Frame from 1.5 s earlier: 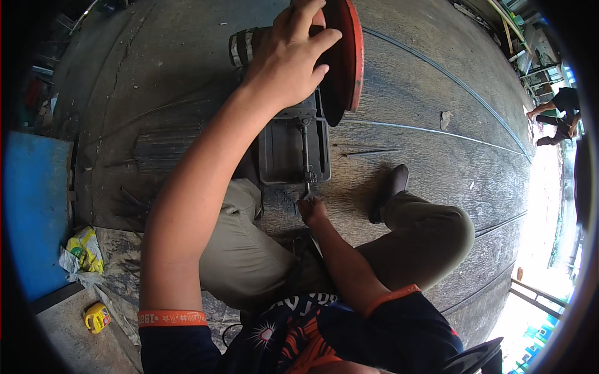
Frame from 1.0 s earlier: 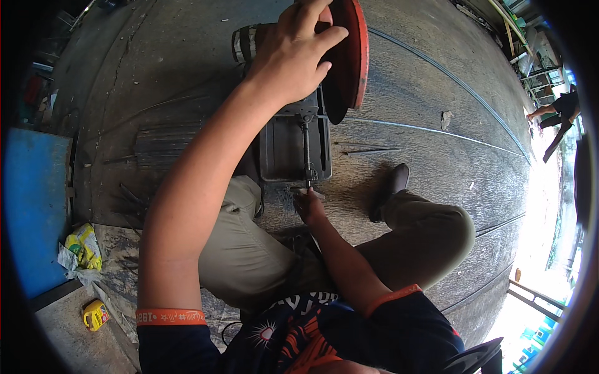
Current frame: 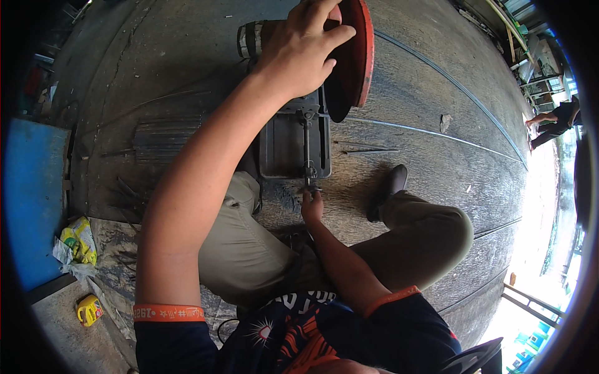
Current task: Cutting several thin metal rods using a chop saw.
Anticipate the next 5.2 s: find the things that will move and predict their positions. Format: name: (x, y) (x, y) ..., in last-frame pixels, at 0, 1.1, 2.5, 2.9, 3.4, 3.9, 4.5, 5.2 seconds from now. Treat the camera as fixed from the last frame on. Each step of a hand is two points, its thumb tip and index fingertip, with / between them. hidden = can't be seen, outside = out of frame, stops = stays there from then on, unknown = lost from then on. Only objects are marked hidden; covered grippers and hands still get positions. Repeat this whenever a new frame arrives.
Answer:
left hand: (334, 58)/(349, 31) (330, 70)/(352, 35) (334, 68)/(354, 36) (334, 69)/(352, 35) (327, 66)/(347, 35) (333, 68)/(354, 36) (328, 64)/(351, 34) (335, 67)/(356, 37)
right hand: (304, 192)/(309, 188) (312, 187)/(301, 186) (307, 186)/(308, 187) (315, 188)/(307, 186) (299, 194)/(318, 184) (316, 183)/(303, 184) (314, 182)/(305, 184) (322, 183)/(305, 185)

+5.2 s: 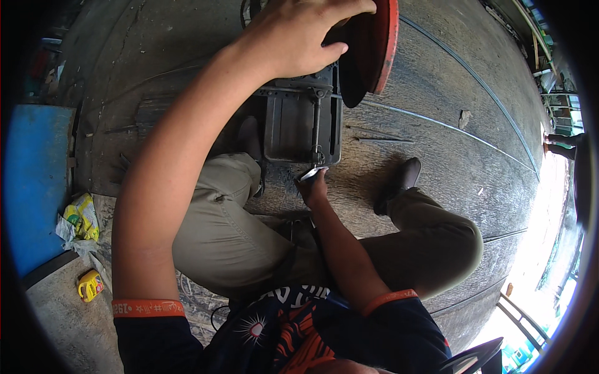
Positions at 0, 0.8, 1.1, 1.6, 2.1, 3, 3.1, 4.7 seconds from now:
red chop saw head: (350, 28) (350, 27) (344, 28) (334, 31) (348, 30) (351, 25) stops
left hand: (341, 42)/(368, 8) (343, 42)/(369, 7) (338, 45)/(366, 10) (326, 41)/(354, 8) (339, 42)/(368, 8) (315, 175)/(298, 173) (315, 176)/(298, 173) (334, 180)/(344, 188)
right hand: (327, 168)/(310, 169) (306, 170)/(315, 169) (322, 164)/(303, 163) (308, 170)/(313, 168) (318, 166)/(306, 168) (332, 173)/(329, 176) (331, 173)/(328, 176) (303, 168)/(316, 172)

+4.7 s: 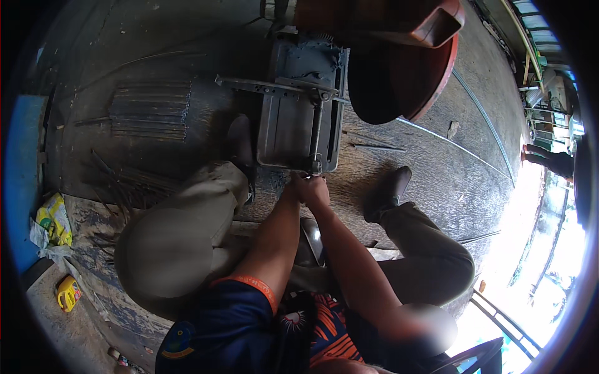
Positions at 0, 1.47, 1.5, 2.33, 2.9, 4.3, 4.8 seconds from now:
red chop saw head: (388, 37) (388, 37) (388, 37) (388, 37) (388, 37) (391, 22) (390, 19)
left hand: (323, 186)/(334, 196) (305, 175)/(301, 183) (307, 179)/(299, 185) (299, 180)/(281, 180) (305, 178)/(290, 179) outside outside
right hand: (294, 175)/(305, 179) (314, 173)/(308, 177) (312, 173)/(306, 178) (298, 175)/(290, 180) (302, 172)/(298, 174) (414, 5)/(429, 5) (412, 9)/(427, 5)

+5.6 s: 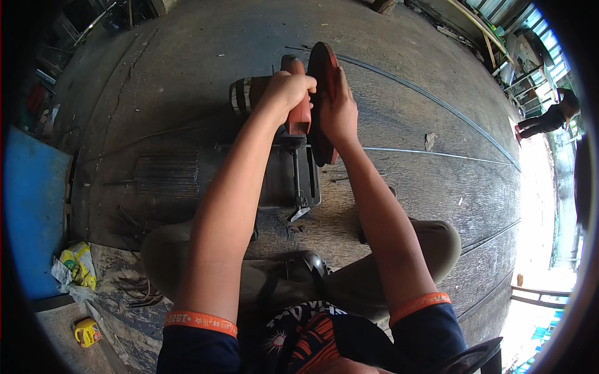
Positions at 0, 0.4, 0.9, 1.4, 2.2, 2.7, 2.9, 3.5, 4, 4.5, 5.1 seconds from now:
red chop saw head: (309, 99) (308, 105) (309, 106) (306, 111) (307, 117) (306, 118) stops
left hand: (314, 88)/(309, 89) (312, 104)/(307, 108) (310, 109)/(304, 111) (309, 127)/(303, 134) (304, 143)/(300, 131) (304, 147)/(300, 140) (304, 148)/(300, 141) (305, 154)/(298, 136) stops
right hand: (327, 92)/(342, 67) (328, 108)/(344, 82) (327, 112)/(343, 87) (326, 127)/(343, 103) (324, 138)/(340, 116) (323, 142)/(341, 120) unknown

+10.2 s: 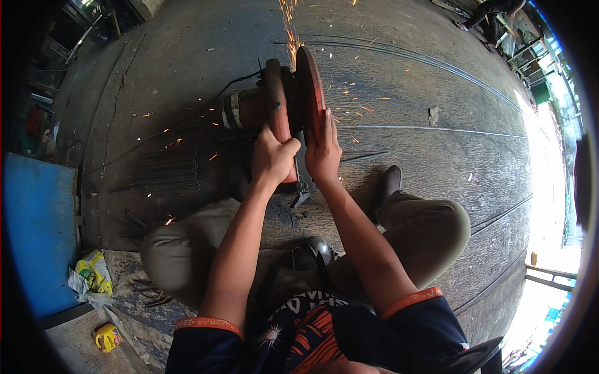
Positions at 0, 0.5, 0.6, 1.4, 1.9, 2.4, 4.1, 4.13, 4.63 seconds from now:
left hand: (293, 142)/(285, 125) (290, 140)/(285, 130) (292, 141)/(285, 128) (291, 139)/(286, 131) (292, 141)/(285, 126) (289, 140)/(284, 129) (273, 141)/(270, 126) stops

